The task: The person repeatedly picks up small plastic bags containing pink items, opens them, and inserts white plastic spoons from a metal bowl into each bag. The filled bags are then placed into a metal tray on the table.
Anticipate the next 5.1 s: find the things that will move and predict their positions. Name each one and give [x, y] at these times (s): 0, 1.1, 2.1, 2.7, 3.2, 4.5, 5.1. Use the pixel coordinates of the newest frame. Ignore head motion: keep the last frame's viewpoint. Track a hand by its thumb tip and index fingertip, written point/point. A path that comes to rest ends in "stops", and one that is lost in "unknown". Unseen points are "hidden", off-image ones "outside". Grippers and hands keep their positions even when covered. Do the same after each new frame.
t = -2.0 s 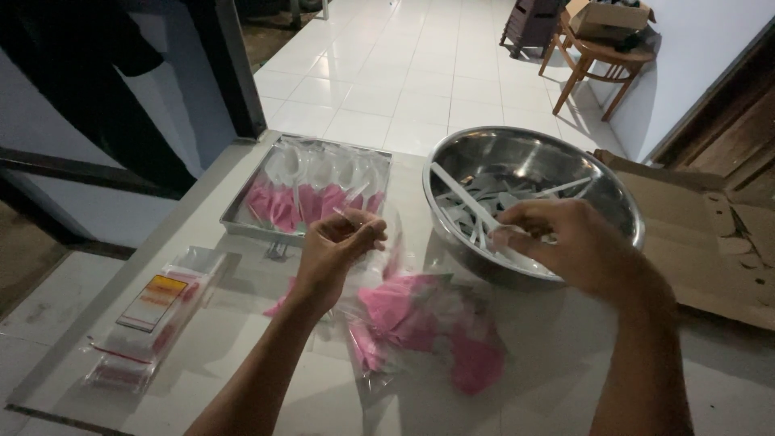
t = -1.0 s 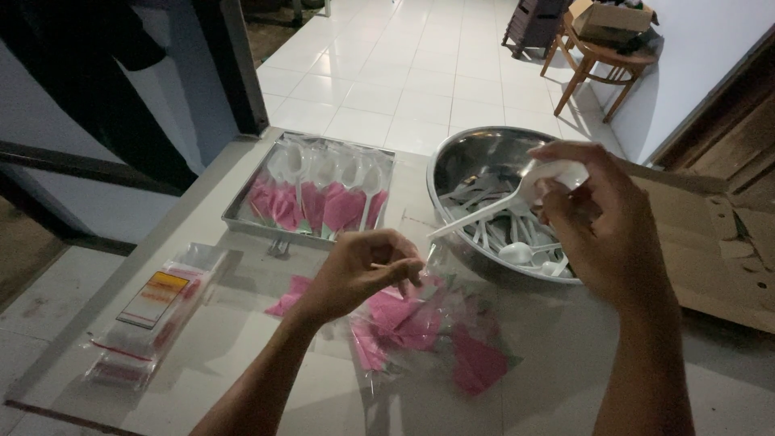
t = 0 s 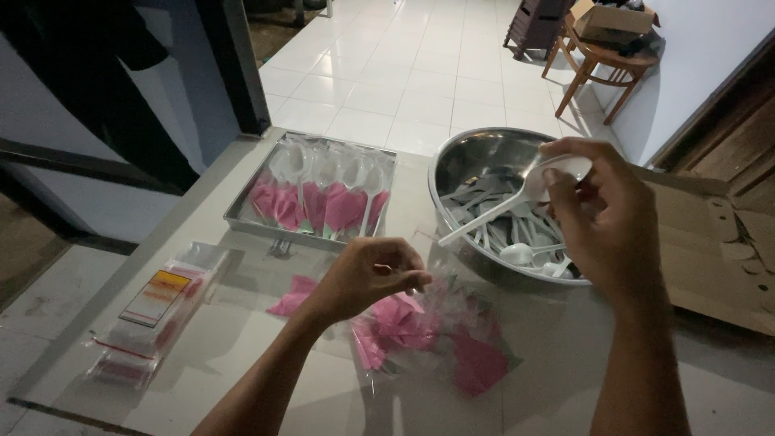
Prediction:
white plastic spoon: [511, 203] [529, 230] [471, 240] [437, 225] [428, 233] [433, 269] [442, 253]
small clear bag with pink napkin: [409, 285] [397, 249] [411, 267] [423, 263] [421, 272] [432, 277] [440, 260]
left hand: [423, 284]/[422, 276] [428, 277]/[421, 268] [427, 275]/[418, 265] [428, 262]/[428, 262] [429, 266]/[435, 257] [417, 238]/[423, 231] [446, 274]/[437, 276]
right hand: [550, 178]/[549, 151] [578, 184]/[579, 191] [499, 220]/[498, 214] [479, 215]/[480, 186] [466, 221]/[477, 146] [453, 242]/[449, 222] [464, 219]/[469, 207]

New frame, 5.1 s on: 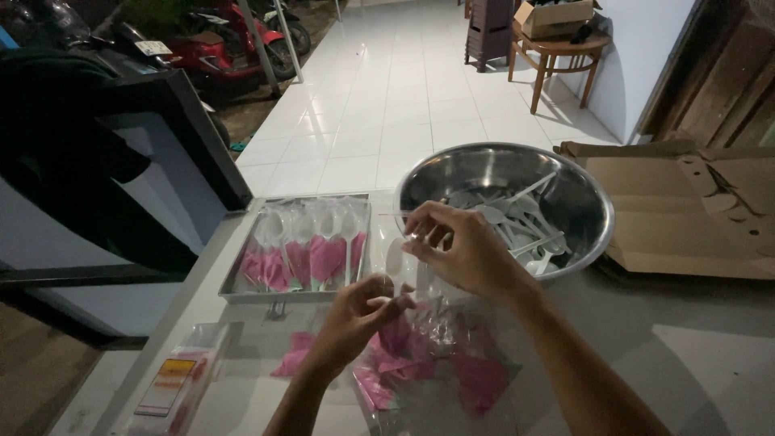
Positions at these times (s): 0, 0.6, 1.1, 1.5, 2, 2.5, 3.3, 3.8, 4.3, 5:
white plastic spoon: [395, 283] [398, 281] [399, 249] [422, 267] [431, 257] [434, 244] [427, 252] [417, 249] [329, 208] [296, 243]
small clear bag with pink napkin: [395, 291] [398, 292] [396, 261] [415, 275] [424, 260] [427, 250] [422, 258] [416, 255] [329, 220] [296, 248]
left hand: [403, 302]/[400, 306] [404, 309]/[406, 298] [408, 329]/[405, 273] [412, 338]/[411, 285] [404, 310]/[393, 287] [390, 293]/[389, 280] [390, 292]/[389, 282] [394, 300]/[394, 284] [333, 264]/[320, 240] [330, 281]/[325, 273]
right hand: [405, 249]/[407, 237] [411, 251]/[407, 242] [420, 221]/[415, 200] [441, 218]/[433, 214] [463, 232]/[458, 221] [467, 218]/[461, 207] [459, 229]/[458, 210] [453, 221]/[470, 155] [471, 187]/[470, 164] [521, 232]/[524, 228]

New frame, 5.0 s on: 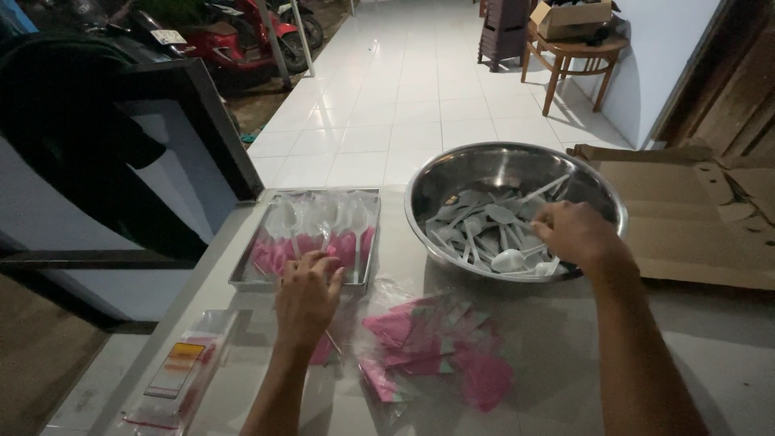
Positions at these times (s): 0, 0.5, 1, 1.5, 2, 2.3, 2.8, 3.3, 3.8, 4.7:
white plastic spoon: [309, 234] [307, 236] [315, 236] [314, 236] [313, 240] [311, 241] [313, 240] [316, 243] [326, 232] [349, 245]
small clear bag with pink napkin: [309, 239] [307, 240] [315, 239] [314, 239] [313, 243] [311, 244] [313, 244] [316, 244] [327, 227] [348, 251]
left hand: [340, 273]/[336, 264] [340, 271]/[336, 265] [341, 273]/[337, 261] [343, 275]/[336, 260] [343, 275]/[336, 262] [343, 276]/[338, 262] [346, 275]/[340, 264] [338, 268]/[336, 262] [335, 255]/[333, 251] [318, 253]/[362, 253]
right hand: [535, 231]/[538, 228] [540, 243]/[544, 257] [545, 256]/[548, 260] [548, 258]/[553, 254] [553, 258]/[555, 257] [545, 257]/[547, 262] [551, 259]/[556, 268] [540, 250]/[552, 258] [535, 232]/[531, 224] [520, 197]/[515, 183]

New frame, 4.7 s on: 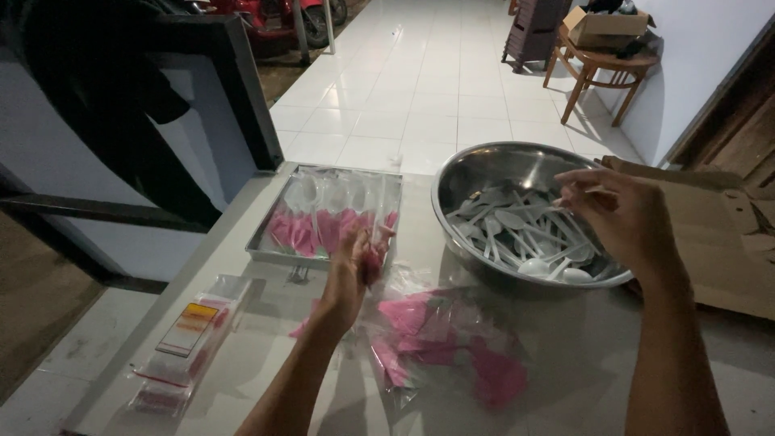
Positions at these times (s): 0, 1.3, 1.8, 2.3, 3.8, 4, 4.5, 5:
white plastic spoon: [380, 224] [426, 252] [445, 245] [393, 187] hidden hidden hidden hidden
small clear bag with pink napkin: [379, 230] [426, 254] [444, 249] [386, 203] hidden hidden hidden hidden
small clear bag with pink napkin: hidden hidden hidden hidden [413, 271] [406, 244] [371, 287] [388, 302]
left hand: [350, 228]/[392, 234] [417, 262]/[416, 258] [421, 272]/[420, 255] [346, 237]/[353, 223] [315, 216]/[321, 231] [324, 217]/[352, 268] [374, 250]/[377, 253] [396, 284]/[394, 286]
right hand: [567, 196]/[562, 181] [478, 220]/[468, 221] [493, 209]/[490, 196] [521, 196]/[553, 131] [415, 273]/[406, 248] [415, 245]/[409, 235] [414, 270]/[399, 256] [402, 265]/[393, 241]

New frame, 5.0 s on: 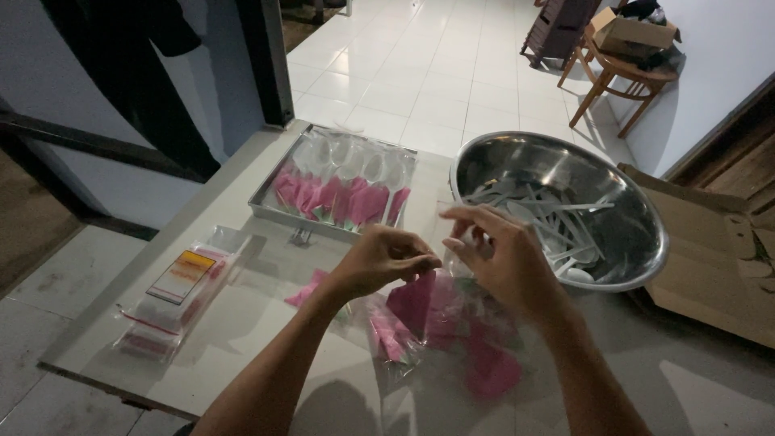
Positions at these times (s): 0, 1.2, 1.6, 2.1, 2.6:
small clear bag with pink napkin: [426, 281] [428, 235] [434, 230] [435, 214] [438, 214]
left hand: [436, 264]/[432, 266] [421, 243]/[429, 208] stops
right hand: [450, 245]/[442, 219] [455, 239]/[444, 213] [470, 229]/[455, 213] [560, 230]/[558, 226] [547, 258]/[548, 258]

